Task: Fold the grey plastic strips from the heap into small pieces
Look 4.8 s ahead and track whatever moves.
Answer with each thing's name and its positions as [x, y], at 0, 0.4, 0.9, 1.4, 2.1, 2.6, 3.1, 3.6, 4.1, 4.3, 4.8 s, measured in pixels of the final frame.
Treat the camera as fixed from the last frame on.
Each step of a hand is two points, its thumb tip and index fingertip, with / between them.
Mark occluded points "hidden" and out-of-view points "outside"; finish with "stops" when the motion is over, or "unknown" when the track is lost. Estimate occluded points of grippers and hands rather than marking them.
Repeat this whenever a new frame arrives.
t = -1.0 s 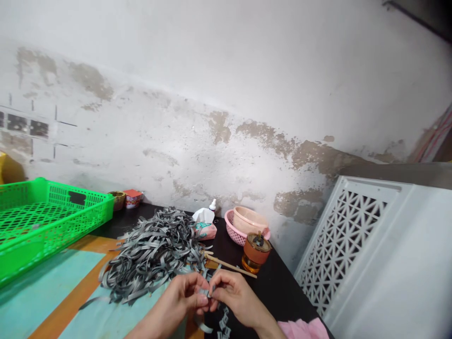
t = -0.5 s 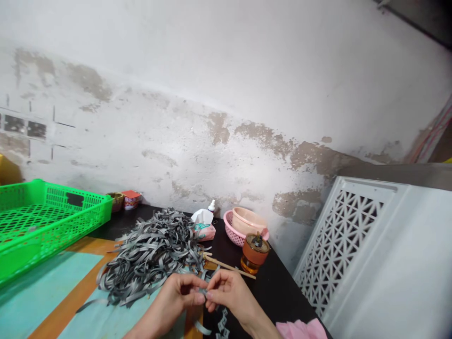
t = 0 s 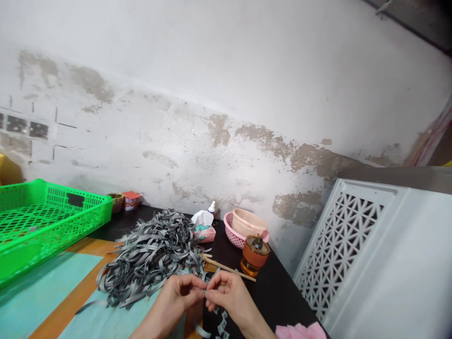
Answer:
left hand: [212, 291]/[210, 294] [212, 292]/[210, 293] [212, 292]/[209, 297] [209, 292]/[210, 292] [208, 289]/[213, 287] [209, 292]/[211, 294] [206, 284]/[205, 290] [200, 293]/[204, 302] [198, 296]/[203, 304] [197, 299]/[202, 309] [197, 293]/[201, 300]
right hand: [203, 294]/[209, 291] [204, 294]/[210, 290] [202, 294]/[210, 290] [205, 291]/[213, 286] [209, 286]/[219, 287] [210, 288]/[218, 285] [213, 284]/[222, 279] [204, 295]/[217, 286] [204, 299]/[214, 289] [203, 302]/[214, 290] [204, 298]/[208, 288]

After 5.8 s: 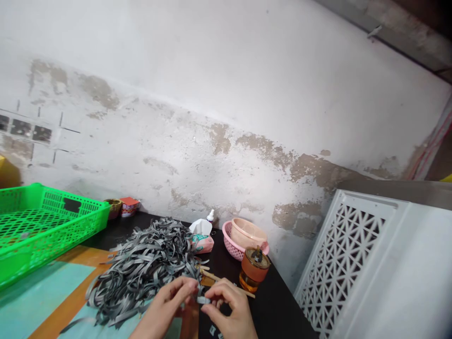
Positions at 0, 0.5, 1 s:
grey plastic strip: [203, 300] [200, 305] [202, 310]
left hand: [199, 284]/[199, 296] [205, 301]/[197, 316] [203, 308]/[196, 317]
right hand: [206, 309]/[204, 305] [198, 319]/[196, 305] [195, 317]/[197, 311]

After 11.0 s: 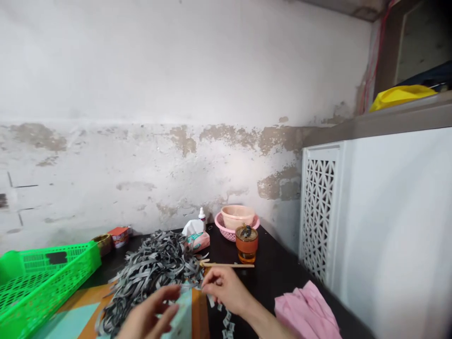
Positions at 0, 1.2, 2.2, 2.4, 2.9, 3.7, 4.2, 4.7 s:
grey plastic strip: hidden hidden [213, 282] [212, 283] [212, 288] stops
left hand: [195, 294]/[193, 285] [210, 297]/[219, 301] [212, 284]/[213, 281] [212, 283]/[212, 280] [212, 286]/[212, 288] stops
right hand: [201, 291]/[203, 293] [227, 298]/[224, 285] [212, 287]/[215, 280] [212, 288]/[216, 276] [209, 292]/[214, 282] [212, 297]/[214, 295] [211, 296]/[216, 289] [210, 295]/[215, 293]

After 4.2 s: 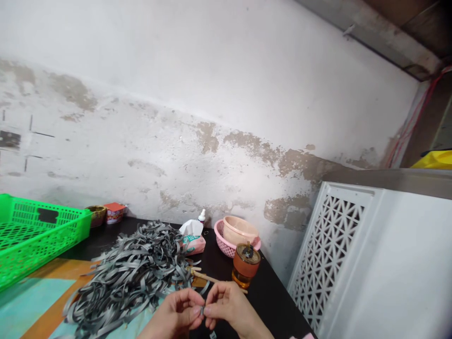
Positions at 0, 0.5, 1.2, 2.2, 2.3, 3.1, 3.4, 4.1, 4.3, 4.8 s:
grey plastic strip: [203, 311] [202, 309] [199, 291] [196, 296] [200, 294] [198, 291] [200, 293] stops
left hand: [204, 308]/[203, 308] [204, 304]/[202, 308] [196, 288]/[193, 281] [208, 301]/[202, 294] [207, 298]/[201, 294] [202, 293]/[199, 282] [203, 295]/[198, 287] [205, 293]/[203, 294] [206, 294]/[202, 296] [202, 292]/[201, 291]
right hand: [201, 314]/[207, 308] [199, 313]/[204, 312] [206, 297]/[207, 298] [199, 300]/[203, 296] [201, 296]/[205, 295] [203, 296]/[202, 297] [201, 299]/[206, 294] [202, 300]/[204, 294] [203, 301]/[204, 293] [201, 300]/[206, 290]

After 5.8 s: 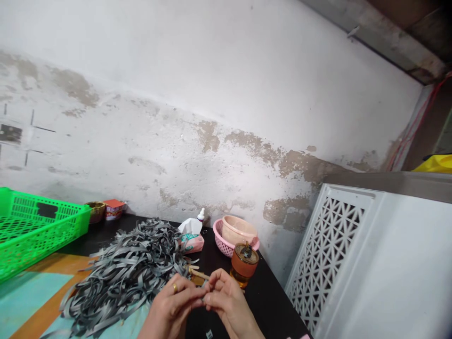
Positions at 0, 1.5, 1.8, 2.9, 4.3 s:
grey plastic strip: [206, 296] [203, 297] [201, 299] [198, 293] [185, 294]
left hand: [201, 300]/[210, 297] [203, 302]/[199, 307] [203, 307]/[197, 314] [200, 290]/[194, 303] unknown
right hand: [208, 303]/[212, 286] [203, 303]/[214, 287] [197, 312]/[212, 292] [202, 299]/[196, 300] [192, 296]/[183, 297]

